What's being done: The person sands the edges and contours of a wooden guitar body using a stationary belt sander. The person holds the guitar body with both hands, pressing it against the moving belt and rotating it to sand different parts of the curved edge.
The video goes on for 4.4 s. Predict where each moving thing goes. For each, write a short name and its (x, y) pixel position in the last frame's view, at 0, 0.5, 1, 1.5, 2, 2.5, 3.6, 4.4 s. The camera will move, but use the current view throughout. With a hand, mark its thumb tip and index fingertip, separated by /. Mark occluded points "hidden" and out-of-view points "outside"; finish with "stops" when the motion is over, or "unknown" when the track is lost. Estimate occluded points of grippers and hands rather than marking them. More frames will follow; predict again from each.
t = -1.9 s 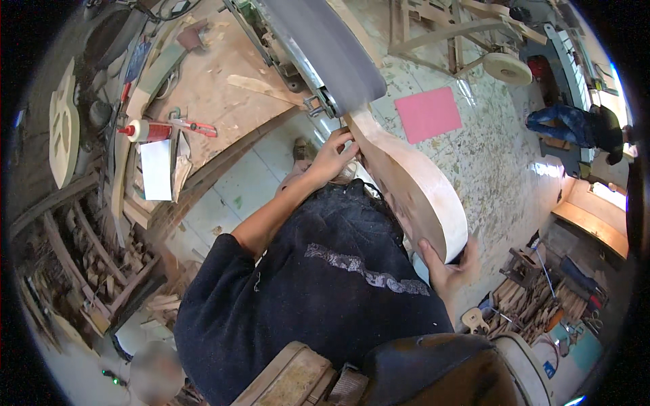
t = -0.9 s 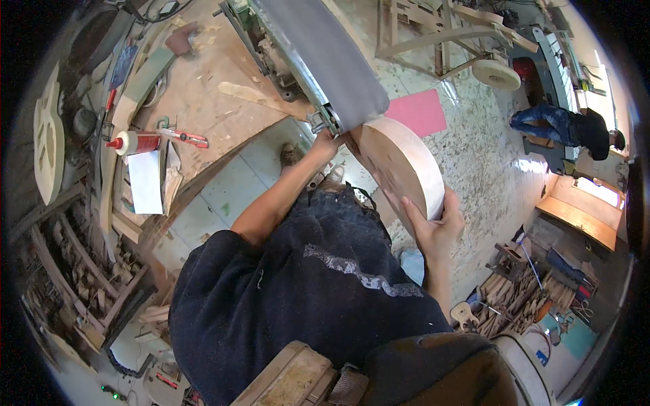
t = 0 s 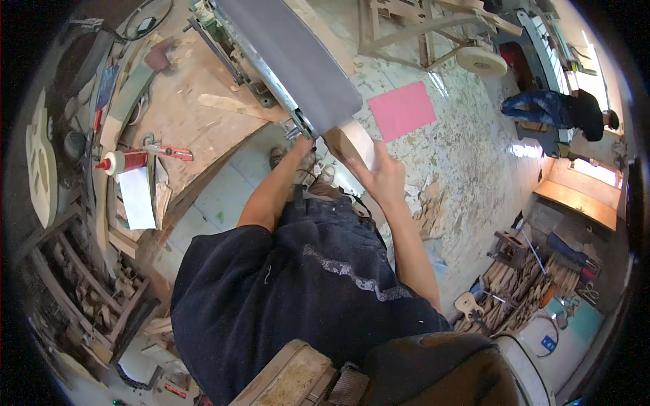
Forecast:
unfinished wooden guitar body: (350, 144) (392, 188) (437, 167) (429, 199) (379, 177) (358, 172) (354, 165) (347, 173)
left hand: (319, 130)/(318, 131) (379, 145)/(379, 160) (409, 182)/(420, 154) (383, 198)/(408, 175) (320, 137)/(332, 139) (299, 118)/(312, 118) (311, 129)/(325, 132) (322, 144)/(332, 149)
right hand: (354, 162)/(375, 148) (391, 224)/(414, 213) (445, 216)/(469, 206) (470, 211)/(475, 184) (414, 215)/(432, 198) (376, 212)/(397, 185) (364, 179)/(369, 164) (356, 175)/(361, 163)

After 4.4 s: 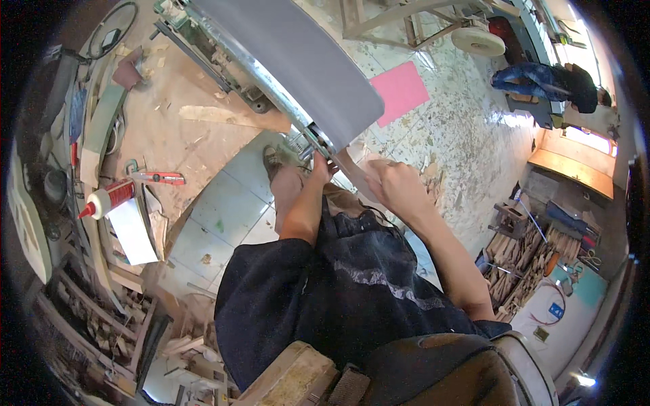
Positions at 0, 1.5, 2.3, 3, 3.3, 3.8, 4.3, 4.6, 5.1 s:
unfinished wooden guitar body: (355, 173) (396, 179) (363, 159) (342, 158) (378, 170) (464, 189) (475, 139) (467, 132) (500, 124)
left hand: (323, 141)/(332, 144) (322, 126)/(338, 126) (313, 127)/(322, 126) (316, 143)/(330, 144) (323, 135)/(344, 144) (413, 134)/(423, 127) (439, 126)/(443, 98) (448, 142)/(453, 115) (493, 58)/(480, 41)
right hand: (373, 182)/(377, 168) (432, 241)/(442, 218) (386, 186)/(393, 167) (366, 165)/(371, 151) (418, 211)/(421, 199) (467, 246)/(469, 234) (460, 207)/(450, 197) (431, 191)/(419, 182) (431, 187)/(437, 171)

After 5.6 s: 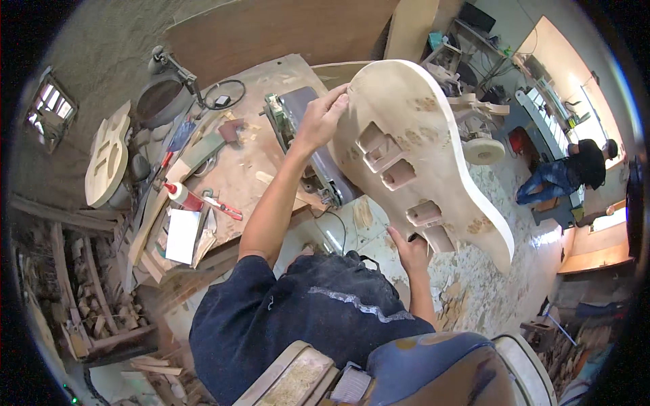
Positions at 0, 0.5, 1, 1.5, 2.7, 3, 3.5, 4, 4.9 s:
unfinished wooden guitar body: (416, 157) (392, 142) (379, 101) (348, 81) (345, 80) (343, 77) (336, 72) (338, 76) (425, 139)
left hand: (346, 97)/(348, 85) (314, 76)/(321, 67) (341, 52)/(341, 34) (308, 53)/(325, 55) (298, 65)/(325, 69) (294, 73)/(324, 74) (288, 55)/(315, 59) (290, 48)/(317, 55) (384, 91)/(397, 104)
right hand: (389, 233)/(404, 224) (382, 221)/(402, 203) (401, 184)/(422, 162) (384, 61)/(402, 61) outside outside outside outside (496, 75)/(477, 81)

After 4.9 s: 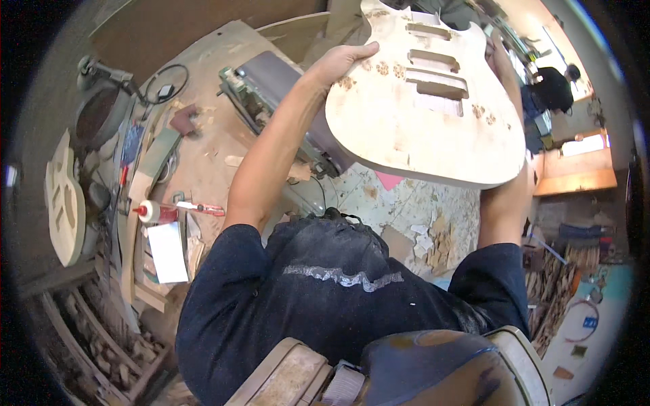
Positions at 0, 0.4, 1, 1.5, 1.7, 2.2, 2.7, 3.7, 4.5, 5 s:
unfinished wooden guitar body: (429, 96) (443, 123) (450, 157) (450, 170) (429, 191) (409, 232) (405, 232) (406, 210) (395, 207) (388, 206)
left hand: (390, 47)/(401, 61) (433, 77)/(428, 87) (465, 164)/(461, 130) (472, 163)/(459, 144) (449, 140)/(446, 144) (389, 169)/(398, 174) (349, 183)/(357, 180) (336, 177)/(347, 173) (338, 185)/(345, 180) (339, 187)/(351, 189)
right hand: (500, 37)/(477, 38) (479, 156)/(466, 146) (463, 188)/(450, 174) (455, 202)/(440, 190) (440, 220)/(422, 215) (441, 264)/(426, 254) (430, 275)/(441, 248) (425, 241)/(437, 207) (409, 227)/(420, 202) (404, 222)/(414, 199)

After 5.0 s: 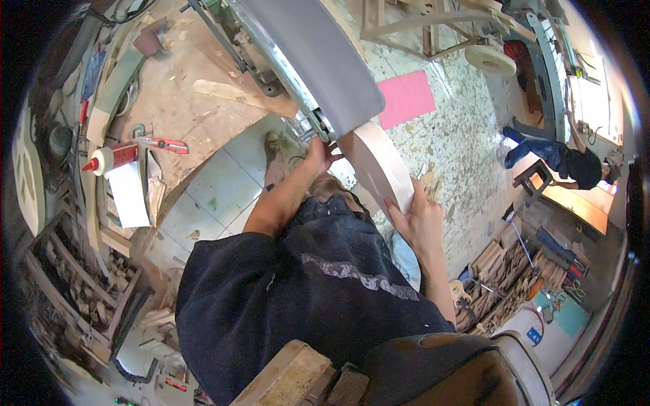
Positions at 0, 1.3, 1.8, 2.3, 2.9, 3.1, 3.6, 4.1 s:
unfinished wooden guitar body: (376, 164) (377, 164) (369, 166) (371, 162) (388, 174) (399, 178) (418, 194) (391, 171)
left hand: (322, 126)/(336, 128) (331, 132)/(341, 130) (332, 140)/(343, 142) (329, 134)/(340, 133) (322, 120)/(333, 114) (325, 126)/(336, 117) (334, 133)/(341, 122) (317, 116)/(329, 111)
right hand: (391, 201)/(410, 176) (394, 207)/(413, 182) (379, 186)/(398, 169) (389, 198)/(407, 179) (410, 225)/(435, 200) (421, 239)/(448, 210) (441, 260)/(465, 233) (410, 223)/(434, 195)

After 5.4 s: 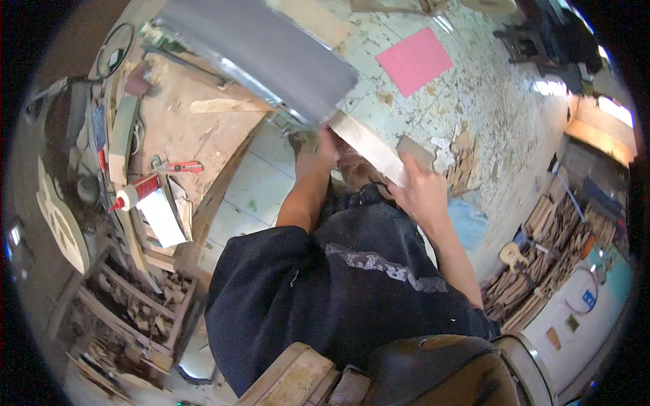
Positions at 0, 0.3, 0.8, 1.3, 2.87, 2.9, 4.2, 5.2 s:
unfinished wooden guitar body: (368, 147) (408, 150) (449, 137) (496, 138) (485, 133) (479, 131) (457, 175) (448, 177)
left hand: (327, 118)/(341, 114) (352, 99)/(365, 102) (404, 94)/(401, 91) (421, 83)/(428, 68) (498, 87)/(509, 73) (498, 90)/(507, 72) (359, 118)/(371, 107) (345, 117)/(358, 108)
right hand: (392, 182)/(399, 155) (449, 197)/(459, 171) (485, 179)/(496, 163) (520, 186)/(541, 186) (490, 167)/(480, 143) (484, 163)/(471, 141) (508, 257)/(511, 219) (503, 265)/(504, 233)

